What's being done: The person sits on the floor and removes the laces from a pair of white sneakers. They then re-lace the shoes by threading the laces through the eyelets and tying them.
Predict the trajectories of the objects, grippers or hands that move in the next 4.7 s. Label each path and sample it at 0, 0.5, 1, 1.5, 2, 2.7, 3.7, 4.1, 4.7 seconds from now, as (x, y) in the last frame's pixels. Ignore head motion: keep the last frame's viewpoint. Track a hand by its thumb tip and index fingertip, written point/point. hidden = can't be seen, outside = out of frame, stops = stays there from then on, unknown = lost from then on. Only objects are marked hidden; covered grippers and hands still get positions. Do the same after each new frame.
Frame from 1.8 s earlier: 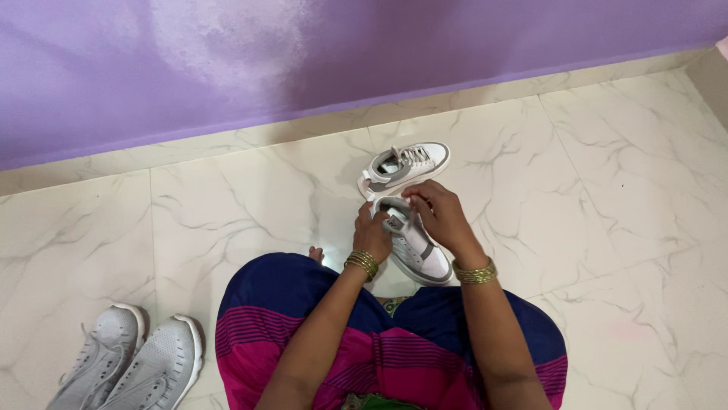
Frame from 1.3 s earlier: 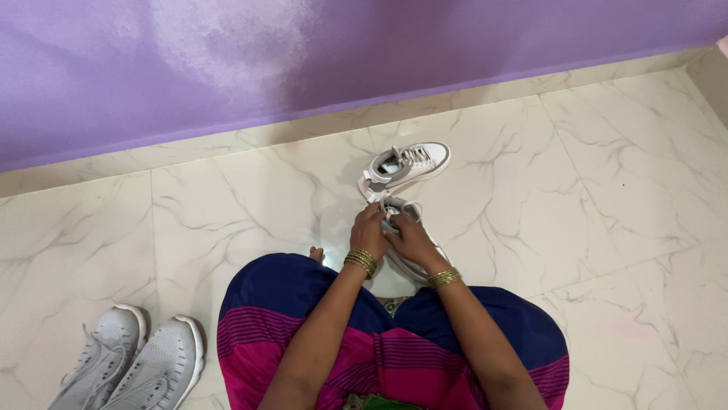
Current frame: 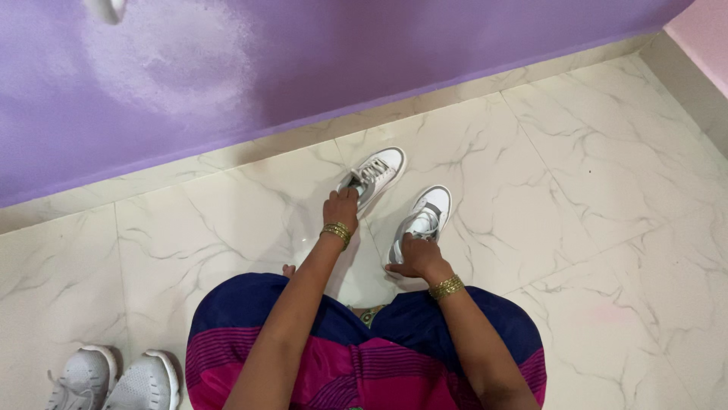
white sneaker with grey trim: (422, 228) (452, 236) (429, 239) stops
white sneaker with grey trim: (371, 180) (373, 234) (369, 247) (365, 249) (363, 251) (365, 253) (365, 253) (368, 256) (373, 254)
white shoelace: (373, 171) (373, 171) (373, 236) (368, 239) (365, 237) (370, 244) (369, 239) (372, 241) (376, 246)
left hand: (350, 210)/(355, 197) (356, 271)/(357, 259) (369, 244)/(357, 241) (362, 228)/(365, 232) (351, 230)/(355, 225) (344, 235)/(359, 228) (366, 256)/(362, 254) (365, 240)/(365, 240) (374, 258)/(371, 252)
right hand: (391, 269)/(412, 246) (443, 262)/(452, 244) (381, 257)/(381, 248) (370, 273)/(373, 246) (371, 258)/(372, 250) (432, 240)/(421, 268) (380, 261)/(381, 256) (376, 250)/(378, 247) (384, 248)/(381, 244)

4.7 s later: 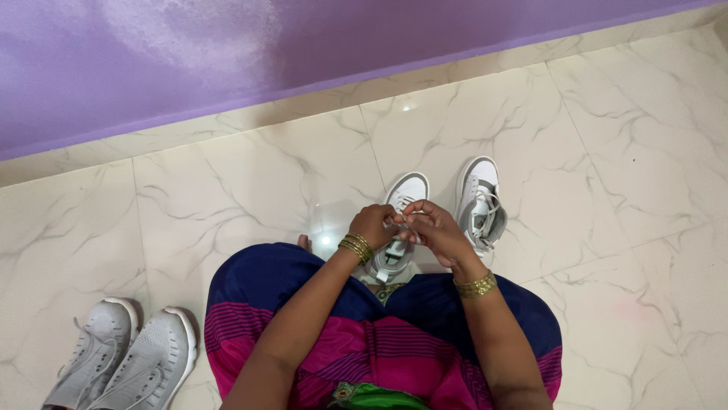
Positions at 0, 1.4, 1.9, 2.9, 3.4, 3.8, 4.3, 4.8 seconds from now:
white shoelace: (402, 216) (397, 219) (406, 215) (404, 210) (410, 215) (405, 212) (410, 238) (407, 256)
left hand: (398, 229)/(394, 222) (393, 234)/(387, 216) (393, 234)/(395, 218) (395, 238)/(392, 209) (386, 238)/(398, 210) (385, 234)/(391, 204) (393, 228)/(388, 209) (390, 232)/(387, 212)
right hand: (410, 219)/(408, 214) (399, 224)/(395, 212) (471, 213)/(471, 199) (403, 223)/(409, 223) (416, 209)/(417, 207) (422, 221)/(420, 210) (468, 303)/(435, 277) (402, 215)/(395, 209)

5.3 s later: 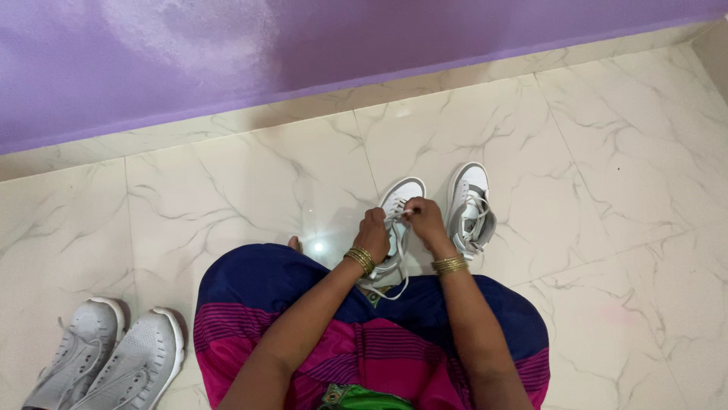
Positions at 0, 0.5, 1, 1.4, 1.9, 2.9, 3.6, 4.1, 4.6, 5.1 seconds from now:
white sneaker with grey trim: (394, 227) (397, 228) (400, 225) (401, 227) (402, 225) (408, 225) (410, 227) (406, 226) (407, 221) (412, 221)
white shoelace: (399, 224) (404, 220) (412, 221) (423, 224) (409, 220) (422, 215) (423, 216) (422, 215) (421, 208) (430, 209)
left hand: (384, 235)/(383, 216) (395, 232)/(386, 212) (387, 237)/(400, 210) (397, 230)/(399, 229) (405, 245)/(400, 208) (407, 258)/(404, 204) (407, 261)/(401, 202) (406, 259)/(401, 202) (406, 250)/(395, 197) (408, 252)/(400, 199)
right hand: (409, 211)/(405, 209) (413, 199)/(416, 208) (465, 198)/(457, 178) (440, 211)/(429, 219) (422, 219)/(420, 217) (457, 205)/(445, 201) (450, 215)/(450, 199) (415, 221)/(412, 209) (431, 198)/(427, 186) (455, 192)/(456, 187)

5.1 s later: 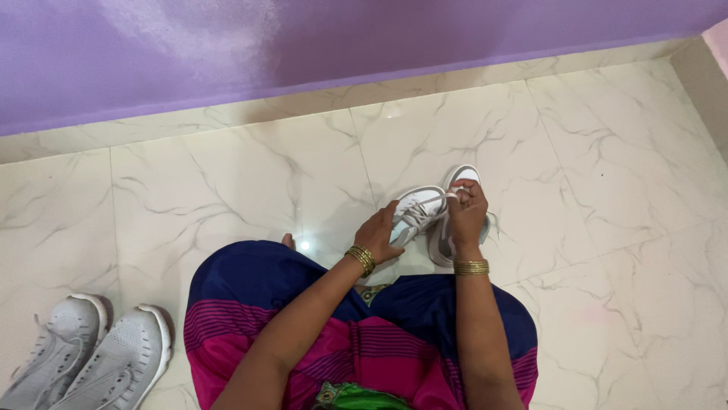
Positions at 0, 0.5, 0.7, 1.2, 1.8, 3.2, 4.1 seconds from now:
white sneaker with grey trim: (407, 221) (409, 223) (410, 222) (406, 223) (398, 226) (417, 217) (372, 209)
white shoelace: (425, 210) (434, 218) (439, 216) (431, 213) (420, 211) (430, 220) (408, 210)
left hand: (403, 252)/(395, 199) (405, 254)/(398, 202) (406, 254)/(399, 203) (411, 248)/(407, 205) (382, 222)/(360, 205) (368, 220)/(370, 212) (369, 217)/(361, 201)
right hand: (450, 192)/(452, 187) (495, 194)/(496, 185) (538, 194)/(489, 192) (455, 202)/(432, 209) (415, 218)/(422, 231) (473, 220)/(478, 215) (384, 229)/(381, 224)

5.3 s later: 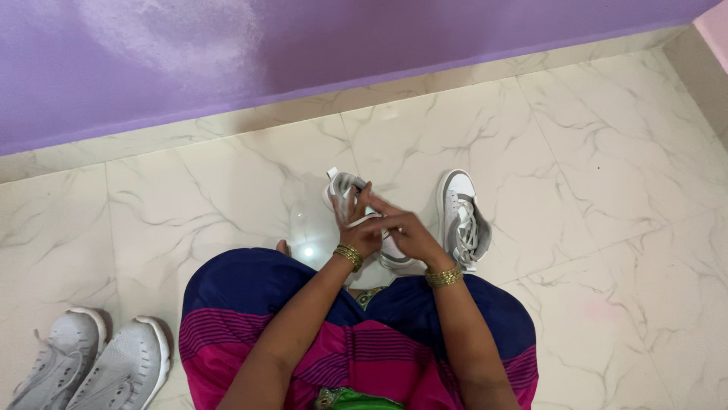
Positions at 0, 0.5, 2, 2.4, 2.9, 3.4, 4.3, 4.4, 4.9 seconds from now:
white shoelace: (369, 220) (380, 226) (389, 244) (389, 247) (383, 255) (385, 262) (400, 241) (403, 241) (411, 302)
right hand: (395, 225)/(377, 215) (390, 224)/(386, 223) (394, 289)/(401, 285) (393, 299)/(399, 296) (410, 311)/(403, 312) (390, 235)/(383, 226) (438, 275)/(438, 263) (446, 278)/(445, 265) (486, 220)/(478, 217)

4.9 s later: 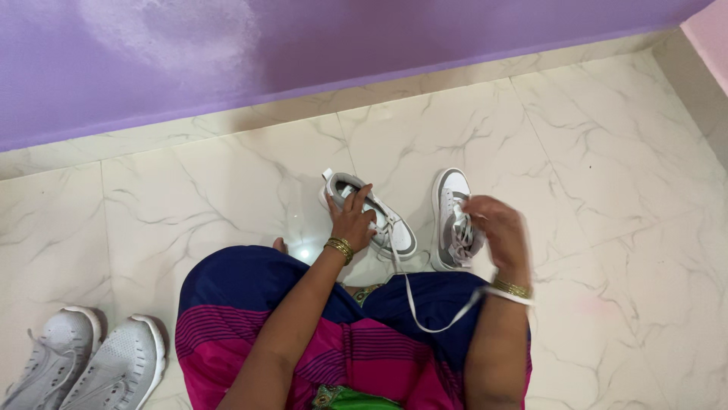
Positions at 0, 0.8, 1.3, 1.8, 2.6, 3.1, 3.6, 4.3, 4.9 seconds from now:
white shoelace: (409, 298) (371, 242) (373, 229) (377, 230) (388, 229) (398, 222) (444, 243) (397, 246) (423, 244)
right hand: (483, 216)/(475, 214) (416, 214)/(404, 227) (385, 217)/(393, 213) (394, 218)/(393, 225) (401, 218)/(397, 230) (412, 231)/(402, 222) (510, 198)/(533, 174) (396, 227)/(393, 224) (431, 261)/(436, 254)

